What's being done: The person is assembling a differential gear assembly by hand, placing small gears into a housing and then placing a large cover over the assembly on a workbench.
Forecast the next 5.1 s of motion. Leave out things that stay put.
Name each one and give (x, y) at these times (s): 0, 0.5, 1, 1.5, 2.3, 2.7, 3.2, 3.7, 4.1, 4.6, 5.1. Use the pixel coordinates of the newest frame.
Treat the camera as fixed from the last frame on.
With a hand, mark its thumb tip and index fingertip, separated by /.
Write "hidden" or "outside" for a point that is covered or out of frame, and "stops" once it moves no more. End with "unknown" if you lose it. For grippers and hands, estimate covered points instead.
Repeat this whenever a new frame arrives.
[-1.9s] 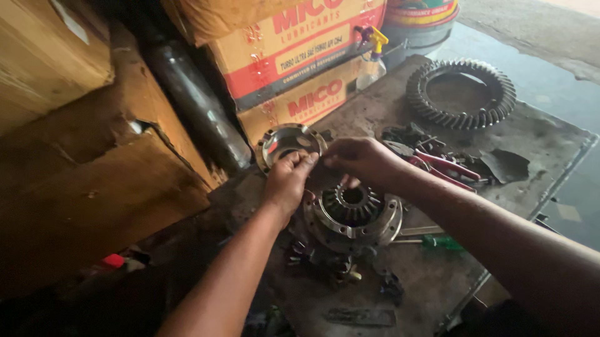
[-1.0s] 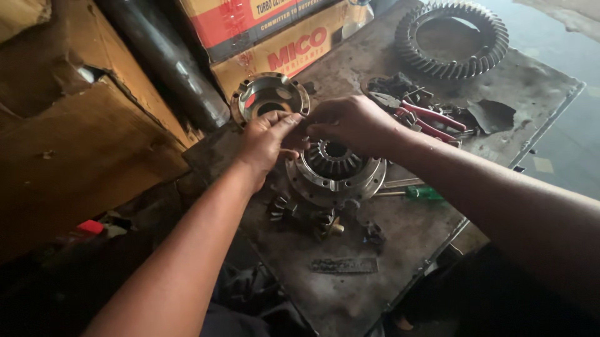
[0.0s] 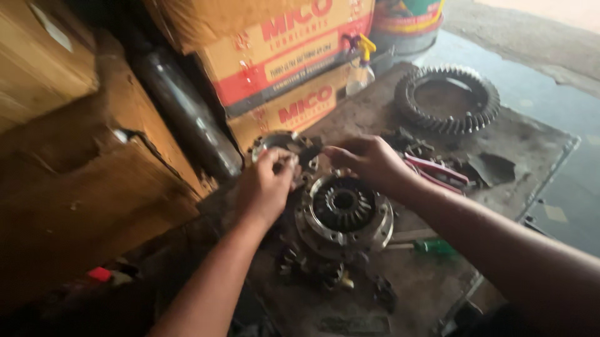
dark greasy rag: hidden hidden hidden hidden (257, 201) (217, 189) (226, 210) (255, 222) (282, 186) (283, 180) (265, 249)
small grey piece of sandpaper: (302, 161) (296, 173) (299, 175) (302, 172) (232, 176) (179, 174) (211, 175) (248, 181) (231, 182) (246, 174) (195, 173)
left hand: (297, 158)/(296, 158) (291, 173)/(287, 165) (291, 176)/(292, 169) (295, 173)/(294, 156) (244, 169)/(234, 178) (187, 169)/(189, 180) (218, 175)/(214, 171) (249, 180)/(257, 181) (230, 185)/(232, 186) (247, 179)/(248, 186) (191, 168)/(203, 180)
right hand: (331, 154)/(333, 158) (318, 224)/(305, 214) (316, 162)/(313, 168) (316, 179)/(312, 176) (255, 185)/(250, 190) (271, 176)/(264, 180) (281, 174)/(275, 176) (262, 196)/(257, 207) (274, 182)/(279, 171) (280, 185)/(275, 176) (267, 268)/(266, 260)

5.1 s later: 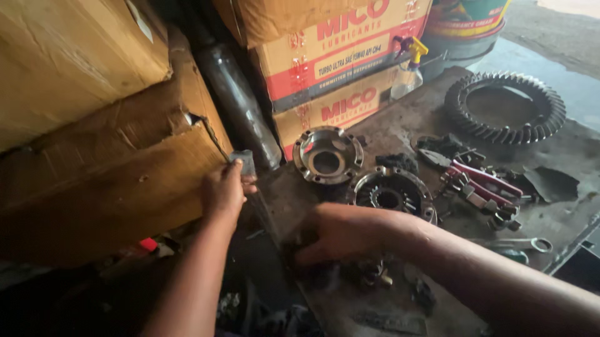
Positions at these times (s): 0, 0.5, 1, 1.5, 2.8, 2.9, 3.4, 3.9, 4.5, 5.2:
dark greasy rag: (306, 242) (404, 101) (331, 155) (329, 248) hidden hidden hidden (361, 308) stops
small grey piece of sandpaper: (243, 164) (255, 188) (253, 166) (251, 138) (332, 181) (345, 188) (343, 194) (345, 193) (346, 182) (347, 183)
left hand: (240, 159)/(249, 172) (260, 178)/(258, 184) (309, 156)/(322, 160) (253, 138)/(258, 149) (342, 185)/(336, 183) (344, 191)/(340, 183) (349, 205)/(344, 192) (348, 199)/(341, 194) (347, 185)/(343, 180) (342, 187)/(341, 183)
right hand: (309, 260)/(306, 253) (373, 134)/(362, 133) (334, 164)/(329, 148) (321, 250)/(326, 236) (387, 176)/(385, 165) (384, 182)/(372, 168) (376, 204)/(358, 180) (373, 206)/(355, 186) (366, 200)/(354, 186) (373, 208)/(356, 174)

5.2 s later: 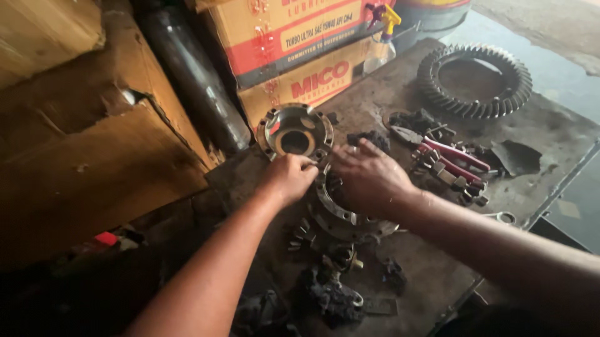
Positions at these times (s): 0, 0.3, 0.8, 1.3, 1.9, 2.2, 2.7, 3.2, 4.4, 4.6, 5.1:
small grey piece of sandpaper: (319, 165) (314, 163) (317, 166) (312, 175) (313, 180) (309, 179) (314, 174) (315, 167) hidden hidden hidden
left hand: (314, 170)/(313, 166) (315, 169)/(312, 165) (314, 169)/(312, 165) (312, 178)/(310, 176) (312, 181)/(305, 182) (308, 183)/(303, 183) (314, 179)/(310, 175) (320, 169)/(313, 167) (307, 149)/(312, 157) (309, 151)/(308, 160) (316, 146)/(316, 157)
right hand: (346, 191)/(327, 156) (340, 192)/(326, 160) (340, 193)/(329, 158) (347, 192)/(331, 158) (337, 196)/(319, 164) (349, 195)/(330, 167) (344, 197)/(322, 164) (338, 197)/(322, 172) (340, 186)/(328, 164) (347, 189)/(328, 155) (353, 181)/(337, 156)

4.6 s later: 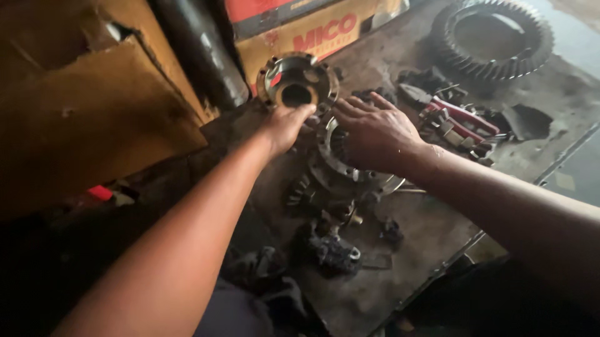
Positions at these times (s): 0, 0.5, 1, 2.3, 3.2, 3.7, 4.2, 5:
left hand: (307, 109)/(305, 120) (315, 103)/(314, 116) (314, 104)/(311, 113) (321, 106)/(304, 128) (327, 104)/(315, 110) (326, 104)/(312, 122) stops
right hand: (345, 148)/(327, 111) (351, 140)/(336, 114) (342, 144)/(333, 113) (345, 141)/(328, 108) (347, 147)/(339, 123) (347, 142)/(333, 107) (342, 144)/(329, 105) (340, 147)/(330, 100)

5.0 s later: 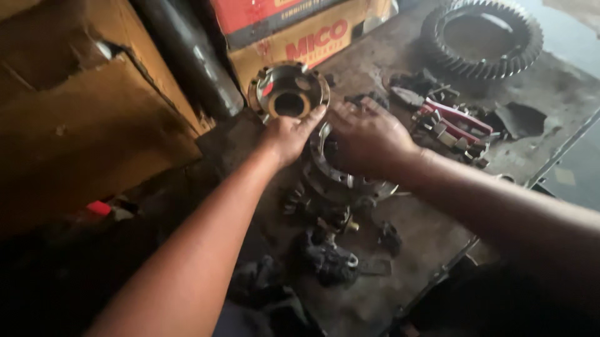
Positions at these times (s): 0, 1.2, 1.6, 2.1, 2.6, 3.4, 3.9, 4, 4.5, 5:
left hand: (320, 113)/(305, 134) (320, 116)/(303, 146) (319, 117)/(305, 138) (318, 117)/(305, 136) (319, 122)/(300, 146) (323, 115)/(300, 143) (324, 115)/(305, 139) (322, 118)/(303, 144) (322, 118)/(298, 147) (320, 116)/(304, 133)
right hand: (333, 156)/(321, 110) (332, 163)/(311, 124) (337, 156)/(321, 118) (338, 151)/(326, 113) (337, 157)/(332, 128) (335, 166)/(315, 122) (335, 158)/(316, 125) (342, 153)/(326, 118) (342, 151)/(329, 112) (330, 160)/(315, 125)

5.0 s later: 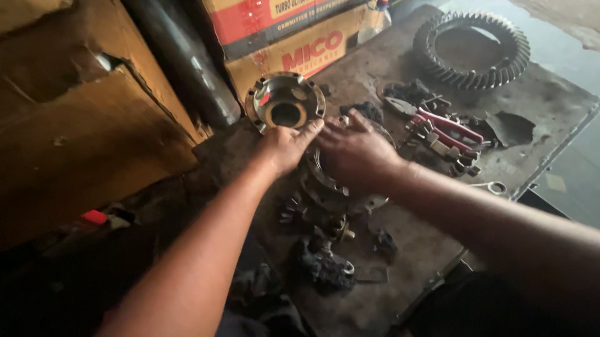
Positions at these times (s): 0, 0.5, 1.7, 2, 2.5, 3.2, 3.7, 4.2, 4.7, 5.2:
left hand: (321, 123)/(306, 139) (321, 122)/(306, 138) (316, 121)/(311, 119) (318, 121)/(310, 129) (320, 119)/(310, 127) (322, 121)/(315, 122) (333, 120)/(315, 97) (321, 117)/(304, 140) (319, 114)/(299, 142) (321, 111)/(318, 96)
right hand: (331, 165)/(317, 131) (338, 159)/(325, 126) (330, 168)/(317, 136) (328, 162)/(312, 125) (337, 158)/(325, 125) (344, 174)/(332, 150) (336, 155)/(327, 131) (337, 156)/(325, 126) (343, 167)/(330, 145) (331, 160)/(322, 137)

